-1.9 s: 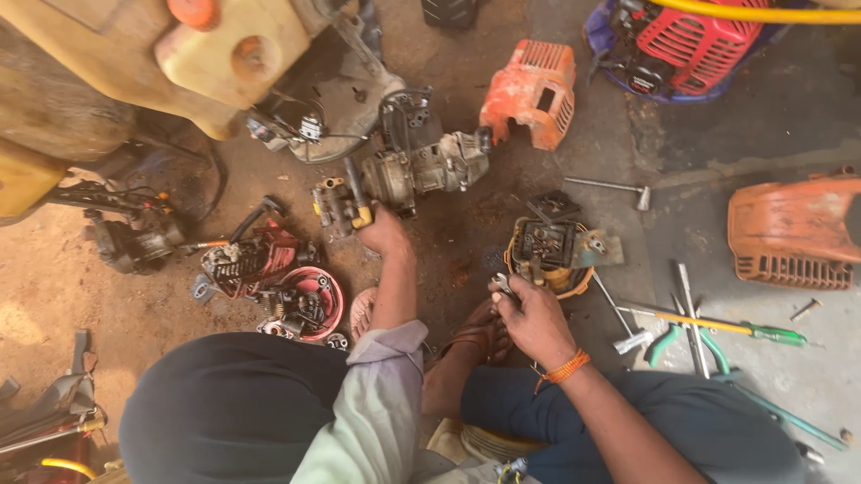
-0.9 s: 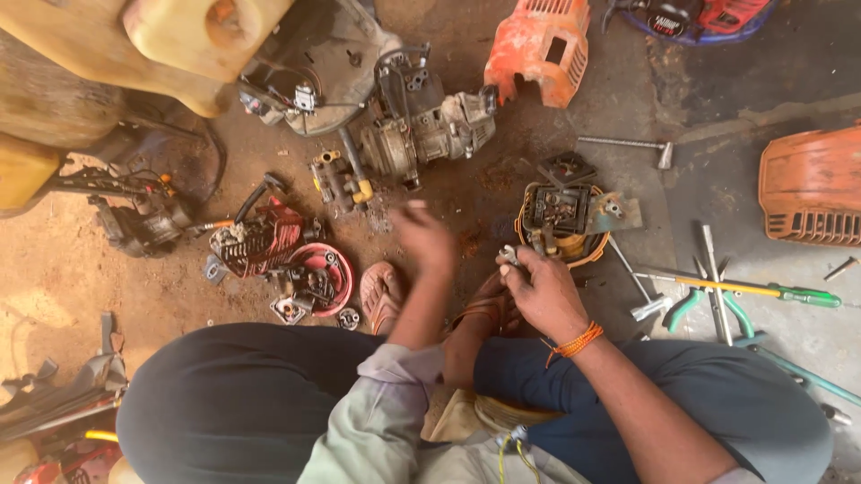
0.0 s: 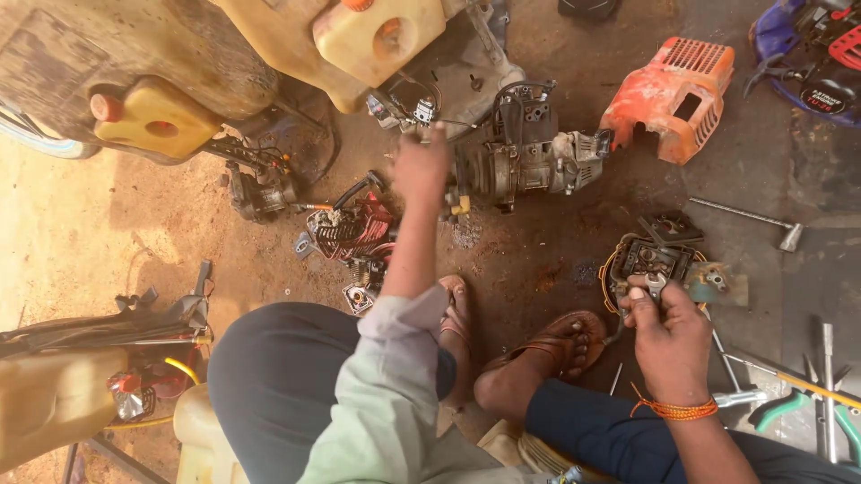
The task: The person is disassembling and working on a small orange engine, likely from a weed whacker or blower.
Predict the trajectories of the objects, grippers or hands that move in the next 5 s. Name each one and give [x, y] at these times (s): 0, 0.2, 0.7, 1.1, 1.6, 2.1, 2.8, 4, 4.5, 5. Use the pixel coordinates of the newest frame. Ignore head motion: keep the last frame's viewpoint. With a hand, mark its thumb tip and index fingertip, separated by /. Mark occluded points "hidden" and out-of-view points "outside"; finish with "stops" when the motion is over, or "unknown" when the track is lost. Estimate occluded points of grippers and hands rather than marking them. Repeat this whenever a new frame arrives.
grey engine with pump attached: [522, 161] [522, 174] [518, 225] [515, 234] [511, 234] [508, 238] [486, 254] [468, 280] [505, 261] [477, 280]
small silver spanner: [654, 288] [650, 301] [637, 312] [638, 311] [629, 226] [608, 217] [626, 269] [576, 289] [620, 248] [648, 240]
left hand: [444, 135]/[416, 142] [442, 164]/[422, 170] [442, 221]/[444, 228] [458, 194]/[434, 213] [452, 192]/[432, 211] [458, 189]/[432, 210] [438, 192]/[422, 209] [440, 203]/[437, 219] [443, 196]/[422, 197] [458, 196]/[427, 185]
right hand: [635, 293]/[629, 284] [631, 304]/[626, 293] [623, 322]/[617, 310] [619, 317]/[618, 307] [618, 223]/[620, 221] [595, 212]/[604, 218] [582, 282]/[563, 235] [551, 274]/[552, 259] [599, 242]/[587, 244] [619, 244]/[630, 244]

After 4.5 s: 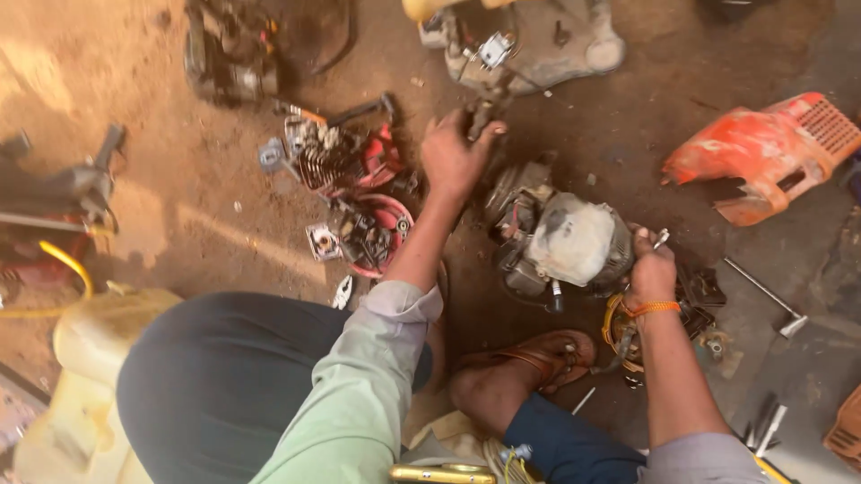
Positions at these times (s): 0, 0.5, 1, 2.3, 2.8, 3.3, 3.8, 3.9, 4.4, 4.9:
grey engine with pump attached: [541, 222] [520, 238] [518, 218] [480, 210] [543, 200] [556, 190] [553, 179] [551, 175] [546, 178] [540, 164]
small silver spanner: [659, 241] [684, 239] [625, 296] [553, 196] [579, 221] [522, 254] [529, 236] [527, 231] [521, 217] [522, 221]
left hand: [501, 124]/[469, 117] [527, 133]/[482, 104] [532, 129]/[524, 82] [504, 129]/[486, 70] [532, 70]/[491, 59] [490, 108]/[448, 114] [507, 222]/[508, 213] [509, 222]/[512, 212] [506, 249]/[507, 208] [498, 240]/[505, 202]
right hand: [641, 228]/[623, 224] [654, 233]/[661, 235] [625, 316]/[625, 292] [562, 205]/[564, 199] [577, 244]/[594, 225] [524, 272]/[531, 269] [528, 253]/[537, 247] [525, 250]/[536, 244] [518, 256]/[524, 209] [526, 234]/[528, 212]

